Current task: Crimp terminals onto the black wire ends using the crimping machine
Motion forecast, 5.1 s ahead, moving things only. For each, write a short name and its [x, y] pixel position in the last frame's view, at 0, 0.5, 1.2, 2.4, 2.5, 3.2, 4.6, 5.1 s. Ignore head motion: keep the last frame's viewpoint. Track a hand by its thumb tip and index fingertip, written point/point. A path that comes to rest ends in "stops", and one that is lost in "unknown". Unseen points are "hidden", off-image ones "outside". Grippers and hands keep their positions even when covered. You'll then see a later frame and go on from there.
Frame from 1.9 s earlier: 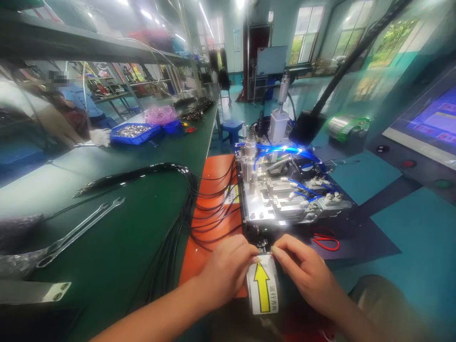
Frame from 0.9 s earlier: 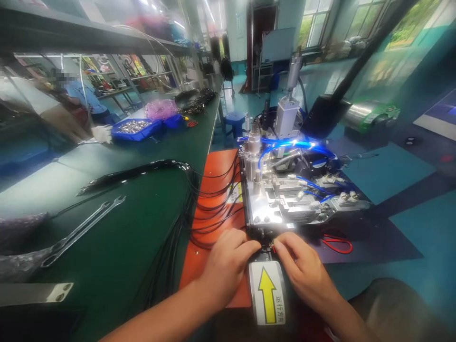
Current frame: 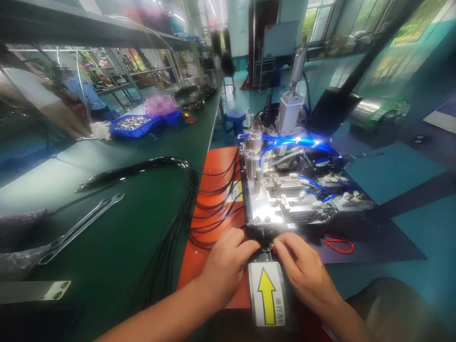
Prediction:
right hand: [277, 243]/[276, 253] [278, 243]/[275, 249] [278, 243]/[276, 252] [279, 256]/[273, 254] [280, 256]/[273, 254] [278, 250]/[277, 257] [278, 244]/[277, 251] [283, 242]/[278, 248]

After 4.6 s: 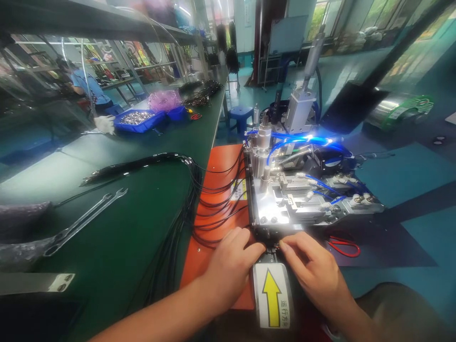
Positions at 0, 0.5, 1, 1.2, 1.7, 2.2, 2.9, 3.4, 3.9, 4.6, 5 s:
black cable with stripped wire ends: [266, 250] [267, 249] [266, 249] [265, 250] [260, 246] [254, 240] [240, 224] stops
black cable with stripped wire ends: hidden hidden hidden hidden hidden hidden hidden [171, 229] [262, 289] [276, 272] [277, 270]
left hand: [253, 250]/[263, 253] [253, 250]/[263, 254] [252, 252]/[262, 254] [255, 255]/[264, 252] [248, 252]/[255, 254] [251, 258]/[255, 256] [222, 232]/[232, 233] [165, 232]/[159, 242] [263, 305]/[271, 301] [267, 280]/[274, 279] [267, 280]/[274, 278]
right hand: [284, 244]/[282, 252] [289, 242]/[282, 248] [282, 244]/[280, 255] [283, 242]/[282, 255] [296, 251]/[291, 256] [272, 319]/[265, 327] [269, 316]/[267, 333] unknown

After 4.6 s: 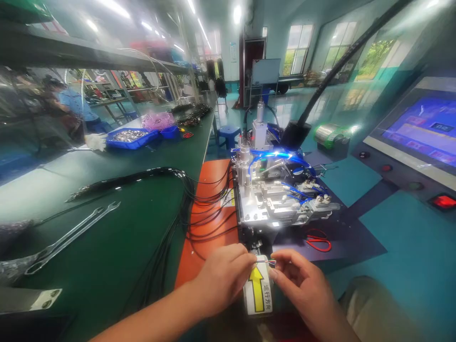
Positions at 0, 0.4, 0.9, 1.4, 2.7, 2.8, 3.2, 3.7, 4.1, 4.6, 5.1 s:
right hand: [270, 269]/[269, 261] [278, 273]/[275, 262] [276, 269]/[271, 262] [265, 261]/[263, 264] [275, 248]/[270, 262] [272, 244]/[266, 261] [275, 248]/[272, 248] [276, 260]/[268, 253] [277, 261]/[268, 252] [273, 257]/[268, 260] [269, 248]/[270, 260]

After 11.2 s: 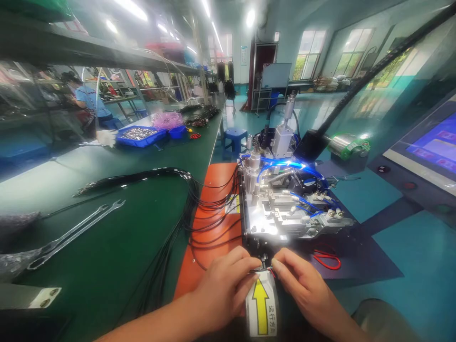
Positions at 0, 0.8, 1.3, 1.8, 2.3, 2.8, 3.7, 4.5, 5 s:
black cable with stripped wire ends: [259, 271] [262, 264] [260, 261] stops
left hand: [255, 277]/[265, 272] [250, 271]/[263, 268] [251, 267]/[260, 264] [250, 261]/[259, 264] [248, 259]/[257, 263] [247, 260]/[257, 264] [244, 261]/[253, 266] [250, 264]/[254, 266] [248, 264]/[255, 266]
right hand: [274, 262]/[276, 278] [276, 258]/[278, 277] [273, 253]/[274, 268] [271, 252]/[270, 266] [271, 252]/[270, 266] [271, 252]/[269, 262] [270, 252]/[268, 264] [273, 264]/[267, 265] [272, 261]/[272, 268]

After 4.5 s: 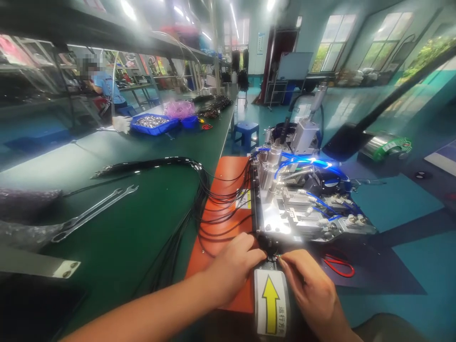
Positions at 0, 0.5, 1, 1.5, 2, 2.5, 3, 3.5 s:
right hand: [284, 264]/[279, 265] [283, 261]/[282, 268] [284, 259]/[277, 253] [283, 256]/[279, 260] [283, 255]/[279, 256] [282, 257]/[279, 260] [285, 254]/[283, 262] [280, 254]/[279, 265]

